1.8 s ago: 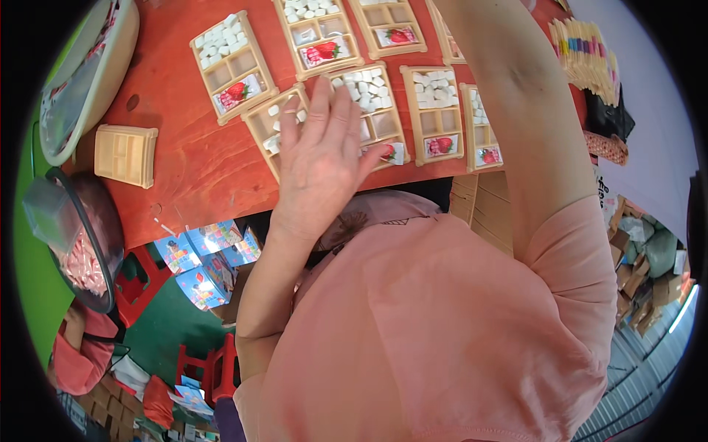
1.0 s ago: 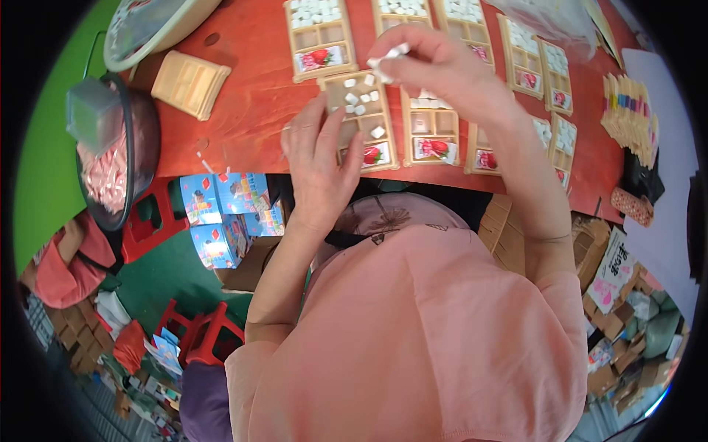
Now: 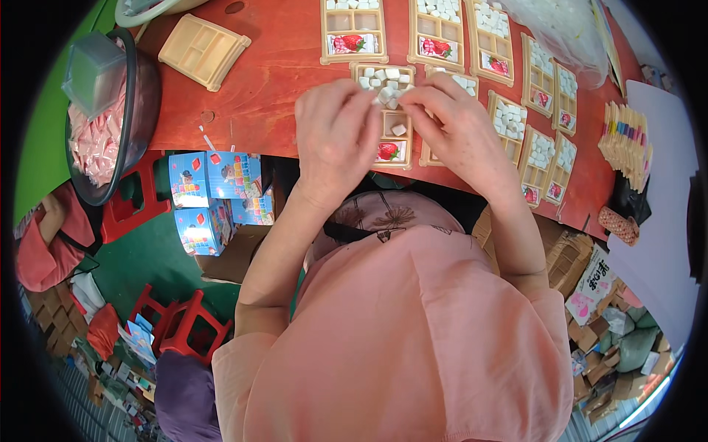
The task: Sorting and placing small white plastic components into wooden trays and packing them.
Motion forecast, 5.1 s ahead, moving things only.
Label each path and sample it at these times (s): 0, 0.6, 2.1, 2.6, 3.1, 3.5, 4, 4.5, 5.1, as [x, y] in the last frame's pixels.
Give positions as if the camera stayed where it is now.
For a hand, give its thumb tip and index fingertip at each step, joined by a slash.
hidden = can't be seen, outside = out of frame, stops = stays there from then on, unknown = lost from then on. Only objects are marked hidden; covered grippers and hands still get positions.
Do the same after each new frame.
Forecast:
handful of small white pieces: [386, 87] [387, 90] [380, 91] [372, 93] [382, 92] stops
left hand: [375, 110]/[371, 95] [374, 113]/[378, 94] [387, 140]/[375, 119] [383, 129]/[371, 111] [406, 145]/[391, 107] [405, 150]/[394, 113] [364, 138]/[363, 119] [357, 135]/[359, 111] [332, 123]/[339, 90]
right hand: [407, 112]/[407, 104] [404, 100]/[407, 92] [398, 93]/[402, 83] [391, 97]/[393, 87] [451, 89]/[448, 79] [458, 111]/[458, 104] [444, 118]/[439, 96] [380, 133]/[384, 96] [356, 136]/[356, 95]

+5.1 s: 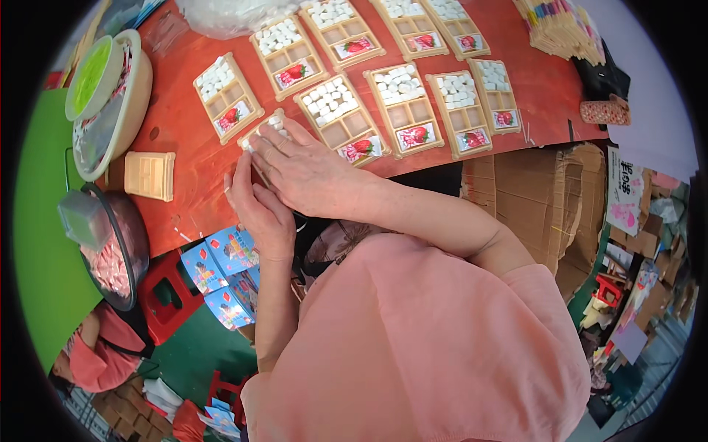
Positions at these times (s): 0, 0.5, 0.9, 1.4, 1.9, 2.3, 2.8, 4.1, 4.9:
stack of clear plastic sleeves: [98, 135] [98, 135] [98, 135] [98, 135] [98, 135] [98, 135] [98, 135] [109, 123] [188, 102]
left hand: [255, 183]/[245, 155] [260, 175]/[243, 154] [261, 176]/[241, 156] [262, 181]/[248, 164] [251, 174]/[241, 159] [258, 172]/[249, 157] [205, 192]/[195, 187] [101, 131]/[95, 129] [156, 101]/[173, 90]
right hand: [277, 182]/[260, 151] [371, 138]/[389, 89] [387, 128]/[404, 82] [429, 99]/[455, 69] [454, 74]/[456, 52] [427, 21]/[436, 3] [425, 14]/[421, 7] [208, 165]/[206, 161] [218, 112]/[225, 107]

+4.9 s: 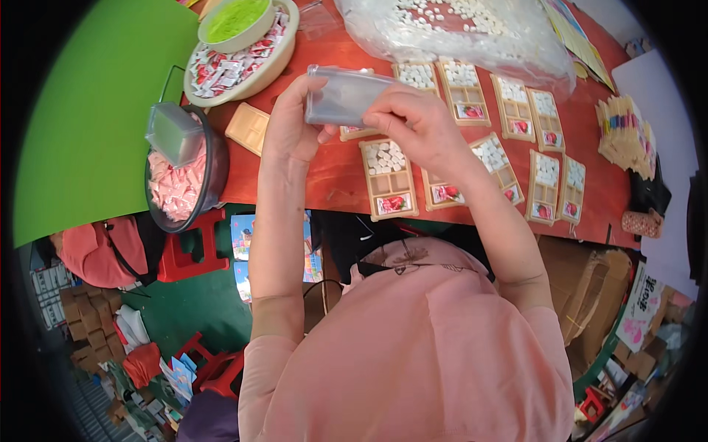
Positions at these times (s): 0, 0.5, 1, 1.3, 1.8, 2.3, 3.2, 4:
stack of clear plastic sleeves: [347, 97] [316, 102] [315, 98] [315, 96] stops
red plastic bag: hidden hidden hidden hidden [335, 183] [335, 183] [369, 209] [368, 202]
left hand: [316, 79]/[330, 78] [282, 115]/[289, 108] [273, 76]/[295, 71] [278, 131]/[262, 117] [351, 201]/[345, 192] [397, 224]/[394, 214] [410, 188]/[406, 177] [380, 190]/[391, 185]
right hand: [372, 119]/[378, 118] [453, 132]/[450, 133] [449, 243]/[473, 249] [427, 227]/[429, 218] [394, 204]/[384, 191] [412, 205]/[392, 197] [418, 224]/[405, 219] [404, 205]/[405, 205]

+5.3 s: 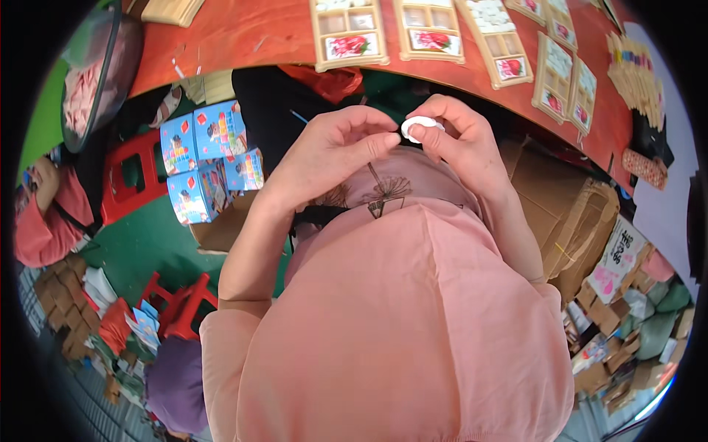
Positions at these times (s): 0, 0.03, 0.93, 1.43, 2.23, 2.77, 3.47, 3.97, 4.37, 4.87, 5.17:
crumpled white tissue: [420, 128] [425, 125] [442, 68] [480, 85] [459, 100] [404, 99] hidden hidden hidden hidden hidden
red plastic bag: [326, 81] [326, 81] hidden hidden hidden hidden [332, 53] [352, 98] [356, 110] [348, 109] [331, 106]
left hand: [389, 133]/[389, 124] [402, 136]/[402, 123] [425, 67]/[414, 55] [464, 76]/[464, 64] [437, 82]/[444, 66] [380, 90]/[382, 79] [351, 77]/[346, 61] [300, 71]/[300, 60] [321, 60]/[316, 51] [332, 63]/[332, 50] [313, 99]/[308, 84]
right hand: [409, 127]/[406, 120] [411, 131]/[411, 123] [554, 113]/[527, 62] [510, 111]/[512, 68] [468, 120]/[480, 83] [429, 132]/[427, 92] [374, 77]/[362, 62] [368, 113]/[365, 109] [383, 112]/[382, 105] [371, 103]/[373, 94] [383, 109]/[382, 106]

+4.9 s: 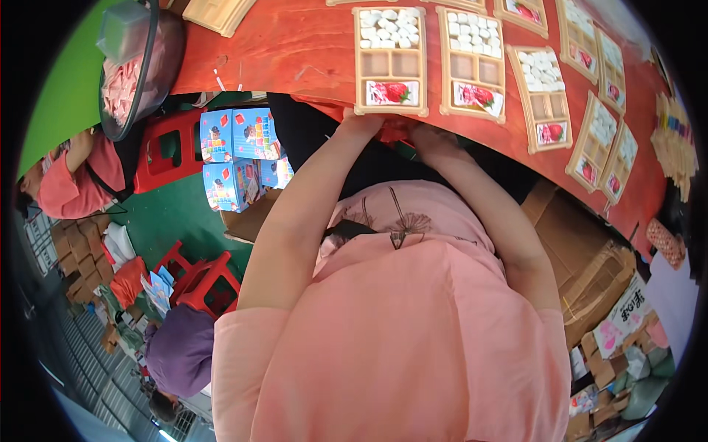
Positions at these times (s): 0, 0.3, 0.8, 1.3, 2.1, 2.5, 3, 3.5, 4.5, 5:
red plastic bag: [387, 128] [371, 124] [377, 125] [382, 120] [381, 137] [380, 135] [378, 136] [359, 106] [347, 112] [346, 114]
left hand: [375, 82]/[376, 67] [352, 116]/[349, 100] [362, 111]/[364, 95] [384, 116]/[383, 102] [384, 124]/[381, 103] [355, 100]/[361, 87] [353, 104]/[358, 95] [392, 92]/[382, 81] [326, 75]/[326, 58] [297, 49]/[334, 52]
right hand: [409, 127]/[413, 117] [420, 135]/[420, 131] [435, 150]/[432, 135] [385, 162]/[373, 154] [407, 134]/[397, 126] [420, 161]/[413, 158] [393, 141]/[393, 116] [371, 136]/[387, 115] [348, 87]/[343, 69] [352, 66]/[357, 52]

